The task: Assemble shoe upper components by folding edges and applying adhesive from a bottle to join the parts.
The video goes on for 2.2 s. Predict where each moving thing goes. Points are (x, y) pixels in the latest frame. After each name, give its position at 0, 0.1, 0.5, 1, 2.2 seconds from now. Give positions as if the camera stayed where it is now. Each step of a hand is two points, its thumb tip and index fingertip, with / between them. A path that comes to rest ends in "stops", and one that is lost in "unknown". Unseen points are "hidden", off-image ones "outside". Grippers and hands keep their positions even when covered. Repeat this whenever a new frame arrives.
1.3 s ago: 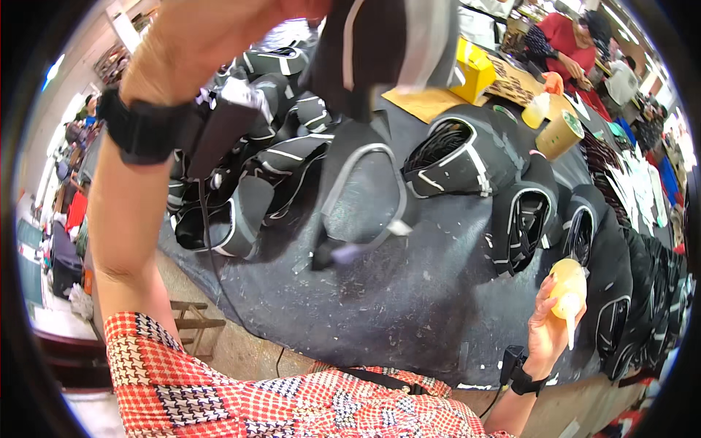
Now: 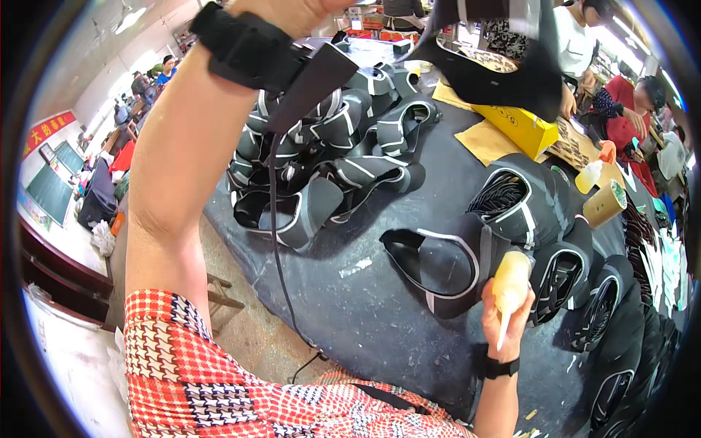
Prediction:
yellow glue squeeze bottle: (510, 283) (514, 288) (521, 316) (522, 315) (528, 324)
black shoe upper with grey trim: (493, 55) (462, 56) (441, 158) (441, 167) (441, 167)
pile of black shoe uppers: (318, 148) (318, 148) (318, 148) (300, 131) (313, 110)
left hand: outside (488, 13)/(510, 17) (439, 182)/(446, 176) (374, 214)/(387, 194) (330, 164)/(344, 155)
right hand: (529, 285)/(507, 273) (534, 293)/(513, 280) (537, 324)/(523, 306) (529, 326)/(523, 307) (542, 332)/(531, 311)

